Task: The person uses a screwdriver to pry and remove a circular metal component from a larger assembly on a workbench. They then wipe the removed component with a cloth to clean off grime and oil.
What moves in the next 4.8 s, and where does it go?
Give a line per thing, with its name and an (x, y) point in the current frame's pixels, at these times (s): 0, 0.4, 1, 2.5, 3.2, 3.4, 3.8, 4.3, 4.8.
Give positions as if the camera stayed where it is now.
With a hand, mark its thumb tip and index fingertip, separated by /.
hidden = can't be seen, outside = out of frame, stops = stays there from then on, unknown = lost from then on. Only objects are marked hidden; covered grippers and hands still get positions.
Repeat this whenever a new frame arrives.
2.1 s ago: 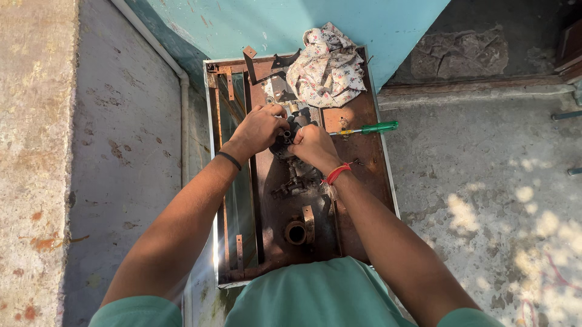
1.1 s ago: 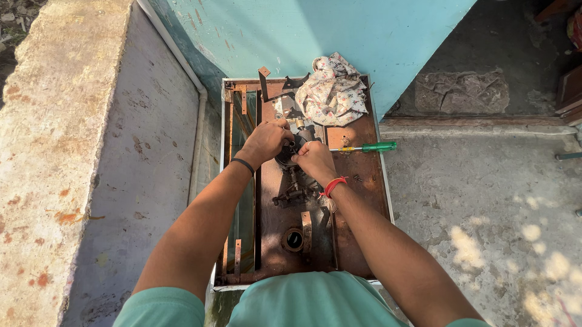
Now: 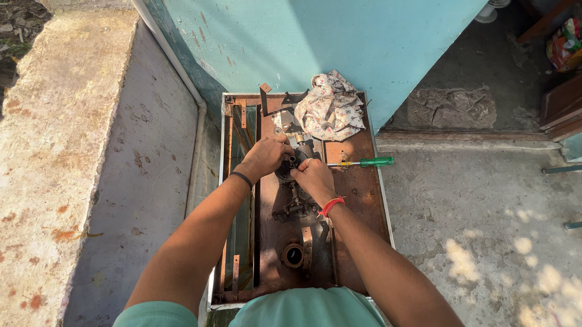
left hand: (285, 156)/(289, 154) (285, 156)/(289, 154) (285, 155)/(289, 155) (283, 158)/(287, 158) (282, 146)/(282, 143) (307, 174)/(306, 171) (325, 216)/(326, 210) (287, 167)/(284, 151) (300, 191)/(281, 144)
right hand: (292, 173)/(298, 175) (291, 173)/(299, 173) (292, 173)/(297, 175) (293, 175)/(300, 176) (353, 205)/(363, 204) (344, 206)/(342, 210) (337, 210)/(329, 209) (364, 190)/(365, 182) (388, 207)/(388, 203)

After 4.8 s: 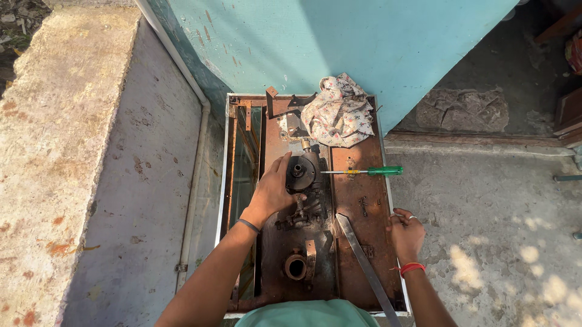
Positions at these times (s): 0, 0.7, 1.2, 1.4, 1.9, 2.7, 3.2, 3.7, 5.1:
round metal gear assembly with cover plate: (298, 173) (298, 169) (299, 168) (298, 168) (295, 173) (295, 168) (301, 155) (305, 143) (306, 152)
left hand: (304, 199)/(285, 150) (306, 189)/(286, 154) (304, 189)/(286, 156) (302, 187)/(285, 156) (294, 166)/(274, 158) (292, 165)/(282, 169) (293, 150)/(283, 147) (293, 146)/(297, 146) (273, 120)/(310, 135)
right hand: (394, 216)/(394, 211) (385, 223)/(386, 218) (303, 167)/(311, 171) (295, 163)/(314, 171) (299, 167)/(314, 172) (296, 166)/(315, 172) (307, 155)/(325, 155) (317, 145)/(320, 140) (305, 175)/(321, 130)

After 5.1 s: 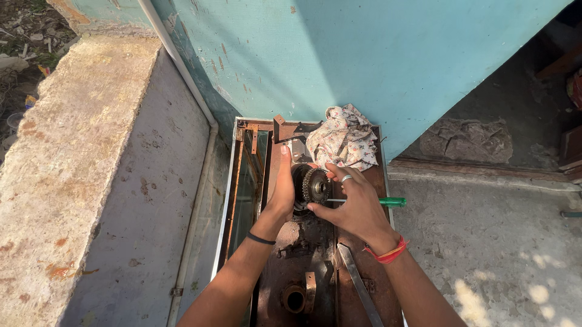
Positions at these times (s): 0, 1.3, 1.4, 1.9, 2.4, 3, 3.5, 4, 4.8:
round metal gear assembly with cover plate: (312, 185) (292, 157) (285, 155) (280, 161) (290, 177) stops
white floral cloth: (343, 139) (343, 139) (343, 139) (343, 139) (341, 138) (340, 128) (384, 162) (406, 186) (318, 182)
left hand: (281, 150)/(317, 165) (225, 186)/(250, 189) (226, 187)/(251, 191) (237, 187)/(259, 191) (238, 183)/(265, 185) (237, 155)/(271, 153) (349, 126)/(390, 145) (320, 132)/(395, 152) (311, 166)/(323, 164)
right hand: (311, 208)/(328, 163) (296, 172)/(308, 149) (288, 171)/(301, 151) (281, 178)/(295, 158) (340, 176)/(350, 152) (359, 122)/(360, 125) (380, 143)/(389, 142) (411, 139)/(397, 138) (329, 199)/(311, 192)

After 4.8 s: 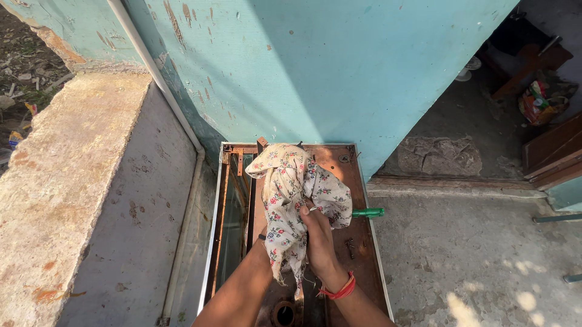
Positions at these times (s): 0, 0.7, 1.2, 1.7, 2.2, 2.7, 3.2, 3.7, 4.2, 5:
round metal gear assembly with cover plate: (270, 193) (270, 193) (270, 193) (270, 193) (270, 193) (279, 192) (280, 192) (255, 178) (285, 189) (289, 201)
white floral cloth: (296, 195) (305, 224) (274, 203) (335, 199) (389, 238) (412, 273) (401, 278) (401, 280) (321, 236) (320, 252)
left hand: (292, 183)/(304, 180) (298, 179)/(303, 185) (260, 167)/(289, 165) (349, 220)/(348, 202) (305, 197)/(314, 193) (260, 193)/(266, 191) (267, 191)/(268, 195) (239, 178)/(242, 185) (259, 189)/(275, 196) (260, 189)/(283, 189)
right hand: (305, 210)/(290, 205) (321, 193)/(305, 187) (268, 231)/(276, 200) (339, 195)/(335, 185) (403, 212)/(399, 207) (434, 247)/(431, 242) (425, 258)/(422, 251) (421, 259)/(419, 250) (336, 207)/(334, 196) (334, 231)/(333, 220)

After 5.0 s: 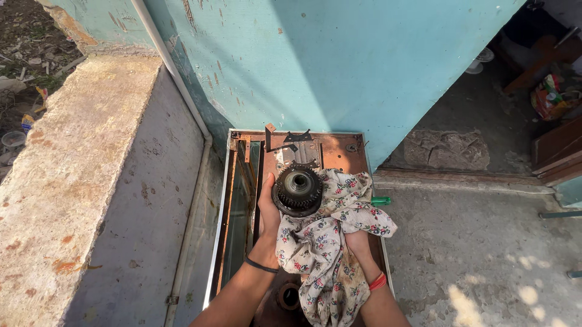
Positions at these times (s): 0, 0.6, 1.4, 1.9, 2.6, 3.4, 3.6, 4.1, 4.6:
round metal gear assembly with cover plate: (298, 189) (298, 176) (253, 155) (267, 172) (273, 181) (274, 183) (272, 182) (279, 185) (277, 186)
white floral cloth: (327, 241) (334, 210) (333, 188) (330, 183) (305, 188) (320, 201) (321, 206) (313, 190) (304, 206)
left hand: (270, 176)/(293, 177) (278, 160)/(299, 160) (237, 146)/(261, 140) (246, 155)/(275, 154) (261, 159)/(278, 158) (258, 163)/(285, 165) (254, 165)/(283, 164) (268, 162)/(286, 162) (264, 166)/(281, 168)
right hand: (341, 221)/(339, 211) (348, 187)/(350, 177) (366, 165)/(369, 154) (339, 163)/(334, 147) (306, 185)/(285, 168) (337, 177)/(332, 167) (339, 187)/(335, 177) (313, 197)/(304, 170) (310, 222)/(299, 202)

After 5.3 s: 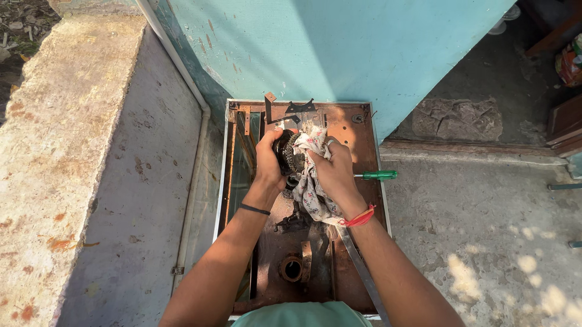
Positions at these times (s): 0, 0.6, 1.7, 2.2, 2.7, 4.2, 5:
white floral cloth: (315, 177) (320, 186) (313, 185) (309, 198) (330, 187) (305, 165) (309, 182)
left hand: (277, 129)/(295, 130) (263, 131)/(277, 135) (276, 134)/(294, 134) (276, 141)/(286, 141) (258, 141)/(276, 141) (292, 148)/(303, 148) (284, 147)/(300, 148)
right hand: (310, 149)/(312, 147) (328, 185)/(326, 173) (316, 174)/(319, 163) (308, 176)/(305, 174) (344, 167)/(339, 159) (307, 165)/(319, 148) (304, 164)/(306, 152)

